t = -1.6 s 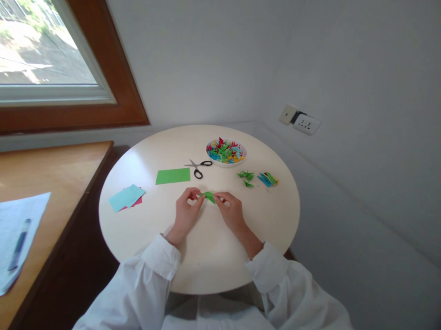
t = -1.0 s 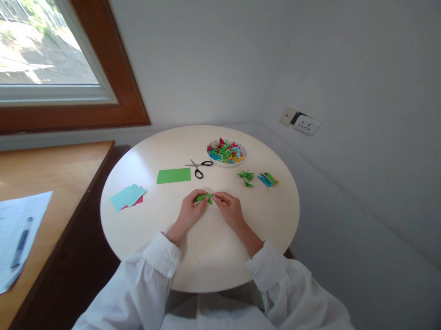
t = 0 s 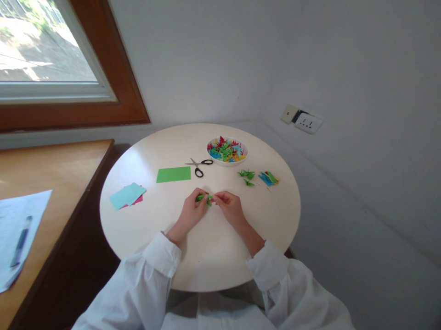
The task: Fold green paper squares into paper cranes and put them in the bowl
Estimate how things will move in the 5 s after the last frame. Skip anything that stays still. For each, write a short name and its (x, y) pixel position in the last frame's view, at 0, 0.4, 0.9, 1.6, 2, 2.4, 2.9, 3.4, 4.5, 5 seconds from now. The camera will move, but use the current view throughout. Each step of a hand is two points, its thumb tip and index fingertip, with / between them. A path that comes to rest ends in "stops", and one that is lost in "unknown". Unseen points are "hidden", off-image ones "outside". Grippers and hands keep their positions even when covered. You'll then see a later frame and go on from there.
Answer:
right hand: (213, 196)/(213, 198) (213, 197)/(213, 200) (213, 198)/(215, 201) (213, 197)/(218, 193) (213, 197)/(218, 193) (214, 197)/(219, 193) (212, 198)/(217, 195) (211, 199)/(217, 197) (212, 198)/(217, 195) (214, 195)/(220, 192)

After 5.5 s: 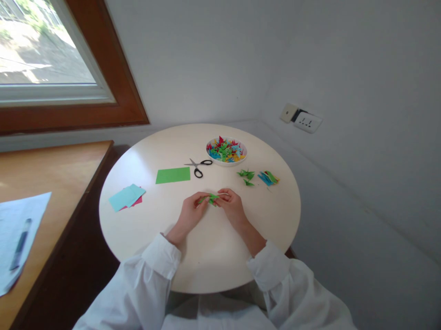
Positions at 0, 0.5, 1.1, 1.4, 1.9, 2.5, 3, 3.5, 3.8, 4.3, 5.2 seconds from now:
right hand: (213, 198)/(219, 193) (211, 199)/(215, 193) (213, 199)/(211, 198) (214, 197)/(213, 197) (213, 198)/(212, 198) stops

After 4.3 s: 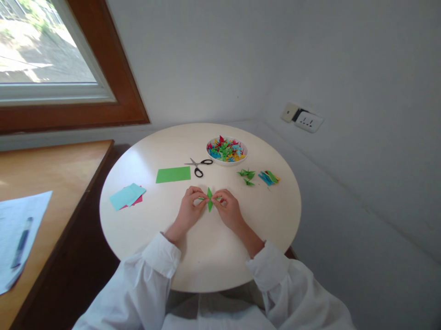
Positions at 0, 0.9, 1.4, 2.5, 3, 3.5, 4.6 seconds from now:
left hand: (206, 199)/(209, 200) (207, 199)/(208, 201) (209, 195)/(207, 192) (207, 194)/(205, 191) (205, 195)/(203, 189) (205, 195)/(204, 189) (200, 190)/(201, 188)
right hand: (212, 199)/(212, 200) (213, 199)/(212, 201) (214, 197)/(213, 197) (214, 197)/(214, 194) (215, 197)/(214, 191) (216, 196)/(212, 188) (218, 195)/(217, 190)

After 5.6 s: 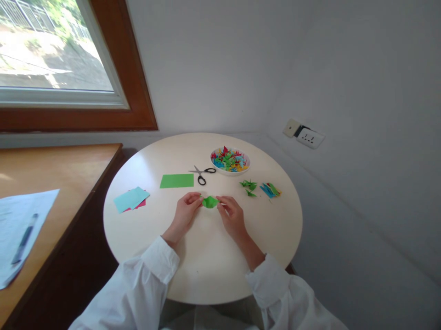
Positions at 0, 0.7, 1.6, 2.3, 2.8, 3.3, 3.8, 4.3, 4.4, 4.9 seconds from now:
folded green origami paper: (209, 202) (213, 209) (213, 209) (212, 207) (215, 213) (211, 208) (210, 208) (215, 202) stops
left hand: (206, 198)/(201, 195) (213, 204)/(211, 203) (216, 206)/(213, 203) (212, 204)/(211, 203) (216, 209)/(215, 208) (210, 202)/(210, 200) (208, 199)/(207, 197) (211, 201)/(211, 201) stops
right hand: (219, 205)/(215, 198) (215, 205)/(220, 188) (214, 207)/(218, 191) (217, 201)/(217, 200) (214, 206)/(218, 200) (215, 204)/(218, 199) (215, 205)/(218, 194) (221, 200)/(225, 192) (221, 201)/(225, 192) (217, 203)/(221, 194)

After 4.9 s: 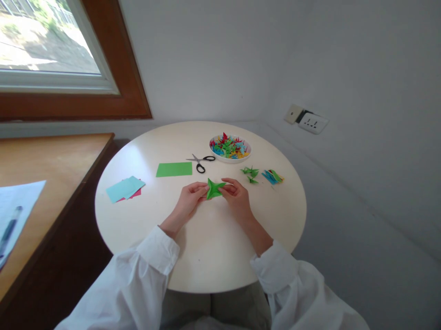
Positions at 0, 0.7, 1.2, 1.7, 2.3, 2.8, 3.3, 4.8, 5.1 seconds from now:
right hand: (218, 189)/(222, 181) (221, 187)/(227, 182) (218, 191)/(217, 187) (219, 189)/(218, 186) (215, 193)/(215, 189) (215, 194)/(218, 185) (215, 195)/(219, 185) (215, 191)/(216, 190) (215, 191)/(216, 190)

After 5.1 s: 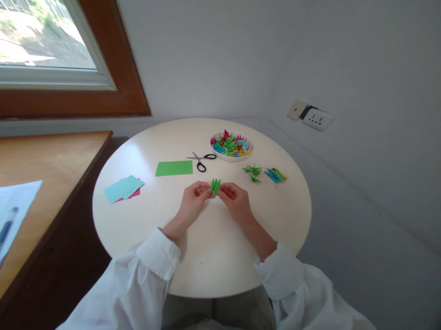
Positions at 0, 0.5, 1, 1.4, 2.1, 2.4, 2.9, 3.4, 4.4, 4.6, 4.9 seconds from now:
right hand: (216, 191)/(218, 189) (215, 192)/(216, 190) (216, 191)/(219, 190) (216, 191)/(219, 189) (215, 192)/(217, 191) (214, 193)/(216, 192) (214, 192)/(217, 192) (214, 194)/(216, 198) (210, 198)/(218, 204) stops

